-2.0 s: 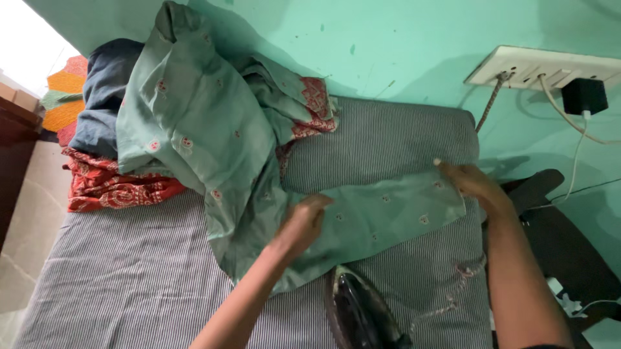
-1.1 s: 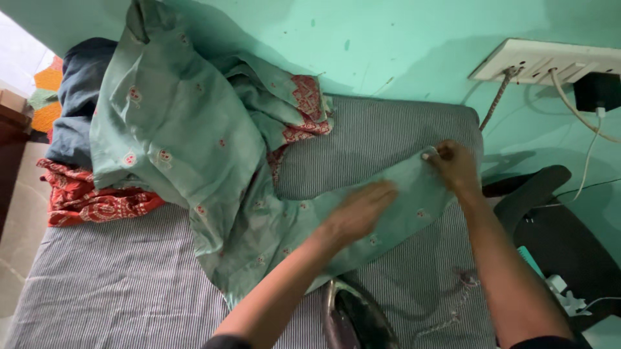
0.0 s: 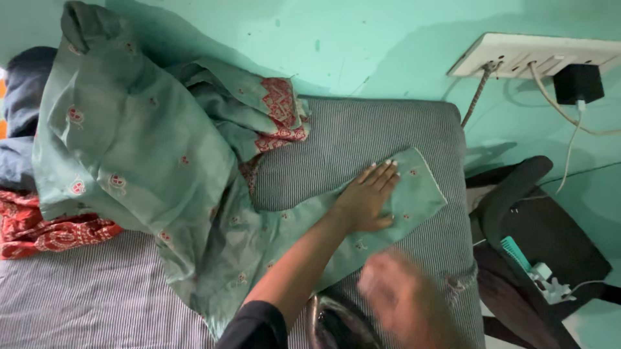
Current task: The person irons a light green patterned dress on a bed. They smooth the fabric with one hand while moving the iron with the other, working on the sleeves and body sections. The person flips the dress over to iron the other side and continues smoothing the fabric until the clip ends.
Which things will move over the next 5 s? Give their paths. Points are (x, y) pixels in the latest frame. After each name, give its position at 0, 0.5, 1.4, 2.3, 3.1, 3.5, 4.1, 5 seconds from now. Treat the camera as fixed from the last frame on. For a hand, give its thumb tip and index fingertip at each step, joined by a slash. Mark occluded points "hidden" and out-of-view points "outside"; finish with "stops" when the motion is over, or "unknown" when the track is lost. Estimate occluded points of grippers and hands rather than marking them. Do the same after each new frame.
light green patterned dress: (197, 189) (197, 189) (204, 187) (213, 187) (204, 191) (208, 184) (205, 187) (200, 190)
black clothes iron: (340, 326) (337, 319) (399, 195) (403, 182) (352, 204) (346, 232) (333, 261) (307, 209)
left hand: (393, 220)/(395, 174) (337, 193)/(347, 170) (288, 214)/(286, 207) (284, 215)/(280, 209) (269, 222)/(269, 211) (267, 213)/(270, 202) (267, 210)/(267, 203) (279, 257)/(271, 233)
right hand: (377, 277)/(377, 263) (332, 332)/(352, 299) (416, 161)/(421, 172) (416, 144)/(430, 149) (353, 168)/(371, 163) (341, 204)/(358, 193) (321, 237)/(337, 220) (291, 184)/(308, 181)

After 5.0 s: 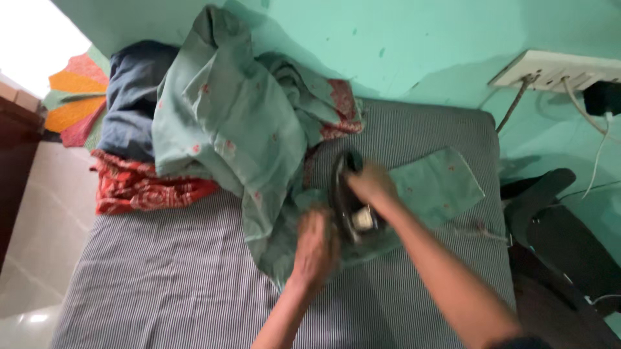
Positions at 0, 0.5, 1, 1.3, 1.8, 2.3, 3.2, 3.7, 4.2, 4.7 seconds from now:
light green patterned dress: (277, 163) (277, 163) (277, 163) (277, 163) (277, 163) (277, 163) (274, 167) (277, 149) (282, 154) (276, 147)
black clothes iron: (355, 199) (358, 196) (361, 253) (449, 216) (457, 182) (449, 295) (435, 293) (435, 293) (435, 293) (441, 281)
left hand: (333, 236)/(328, 214) (312, 301)/(328, 262) (320, 239)/(328, 210) (372, 226)/(353, 194) (372, 226)/(352, 192) (350, 284)/(349, 245) (291, 300)/(300, 285) (326, 157)/(325, 148) (370, 203)/(367, 182) (324, 203)/(336, 175)
right hand: (345, 173)/(358, 173) (346, 166)/(360, 169) (356, 232)/(369, 224) (453, 188)/(470, 188) (463, 155)/(475, 152) (451, 274)/(458, 273) (508, 202)/(514, 187) (517, 165)/(508, 172) (458, 278)/(463, 284) (446, 271)/(459, 266)

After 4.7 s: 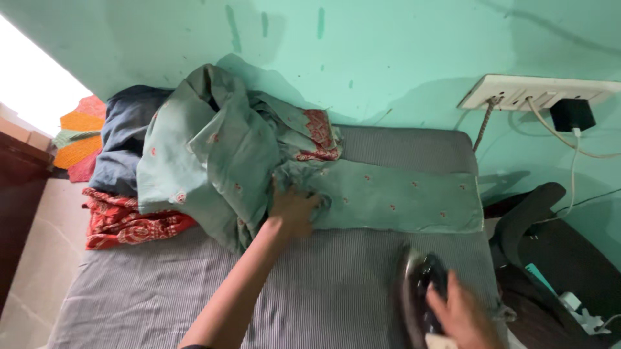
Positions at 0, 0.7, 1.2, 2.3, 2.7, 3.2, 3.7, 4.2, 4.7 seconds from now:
black clothes iron: (427, 299) (400, 176) (402, 219) (421, 183) (415, 246) (409, 165) (406, 248) (411, 170) (460, 240)
left hand: (308, 225)/(318, 197) (298, 211)/(294, 192) (353, 229)/(348, 208) (348, 227)/(342, 201) (347, 231)/(342, 203) (349, 226)/(342, 199) (348, 231)/(341, 203) (348, 226)/(341, 200) (375, 216)/(371, 198)
right hand: (433, 288)/(447, 282) (398, 154)/(411, 149) (405, 200)/(420, 190) (425, 161)/(438, 155) (419, 230)/(433, 218) (412, 143)/(425, 138) (409, 230)/(424, 221) (414, 148)/(423, 142) (468, 222)/(483, 219)

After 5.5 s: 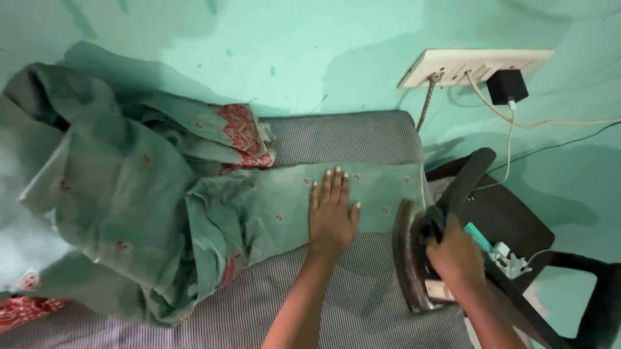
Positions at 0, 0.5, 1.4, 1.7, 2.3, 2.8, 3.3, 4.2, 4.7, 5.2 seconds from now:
black clothes iron: (427, 257) (417, 180) (383, 183) (375, 183) (357, 192) (356, 222) (335, 198) (323, 179) (329, 261) (302, 186)
left hand: (357, 204)/(343, 175) (356, 204)/(342, 173) (328, 232)/(295, 178) (326, 235)/(294, 180) (324, 237)/(296, 182) (336, 234)/(335, 201) (295, 218)/(276, 188) (292, 216)/(275, 187) (276, 224)/(268, 197) (264, 224)/(254, 197)
right hand: (430, 235)/(448, 222) (421, 155)/(434, 147) (385, 162)/(398, 151) (373, 156)/(383, 148) (357, 166)/(366, 155) (352, 196)/(361, 189) (333, 171)/(342, 162) (322, 148)/(333, 137) (322, 239)/(338, 221) (294, 158)/(303, 149)

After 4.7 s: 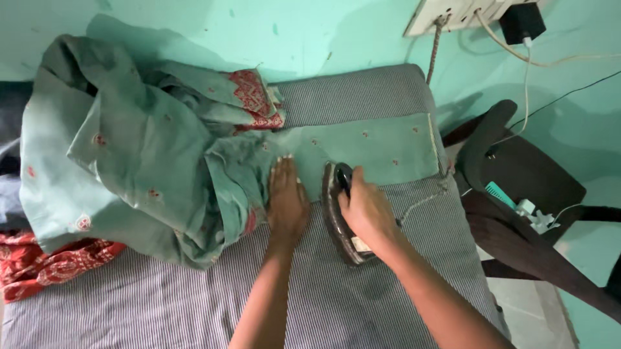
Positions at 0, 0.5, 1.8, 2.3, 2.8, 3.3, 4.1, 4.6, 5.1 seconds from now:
light green patterned dress: (184, 160) (184, 160) (235, 158) (224, 162) (221, 160) (221, 160) (221, 160) (221, 164) (218, 167)
black clothes iron: (349, 213) (319, 146) (380, 270) (369, 273) (347, 207) (315, 156) (314, 150) (338, 198) (335, 191)
left hand: (297, 179)/(287, 155) (286, 180)/(275, 155) (359, 198)/(371, 179) (311, 191)/(313, 173) (299, 188)/(292, 170) (286, 176)/(276, 153) (291, 188)/(276, 163) (269, 154)/(258, 134) (277, 160)/(257, 148)
right hand: (340, 188)/(355, 172) (310, 117)/(317, 108) (472, 151)/(485, 138) (370, 285)/(376, 251) (339, 190)/(352, 175) (309, 137)/(319, 121) (309, 134)/(316, 120) (339, 182)/(345, 157) (336, 175)/(343, 158)

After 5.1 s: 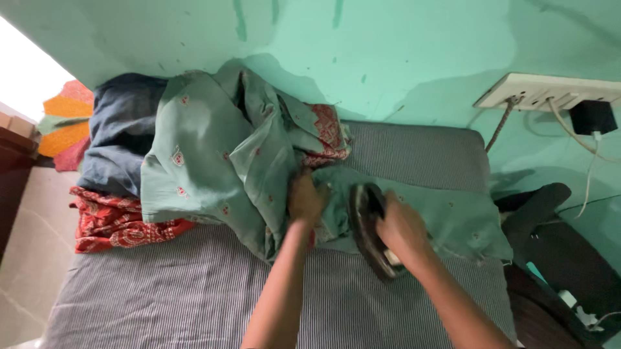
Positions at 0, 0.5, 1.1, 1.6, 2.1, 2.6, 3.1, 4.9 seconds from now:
light green patterned dress: (274, 179) (277, 175) (276, 176) (276, 175) (282, 173) (287, 167) (305, 217) (547, 84)
black clothes iron: (376, 231) (368, 194) (384, 236) (380, 217) (403, 219) (422, 334) outside outside
left hand: (327, 187)/(311, 171) (320, 187)/(310, 164) (324, 188)/(311, 163) (321, 184)/(309, 160) (326, 186)/(311, 159) (347, 159)/(336, 148) (509, 239)/(502, 192) outside
right hand: (380, 216)/(390, 202) (367, 176)/(375, 166) (389, 224)/(404, 202) (383, 199)/(395, 189) (405, 200)/(416, 192) (427, 333)/(445, 309) (461, 253)/(508, 198) unknown

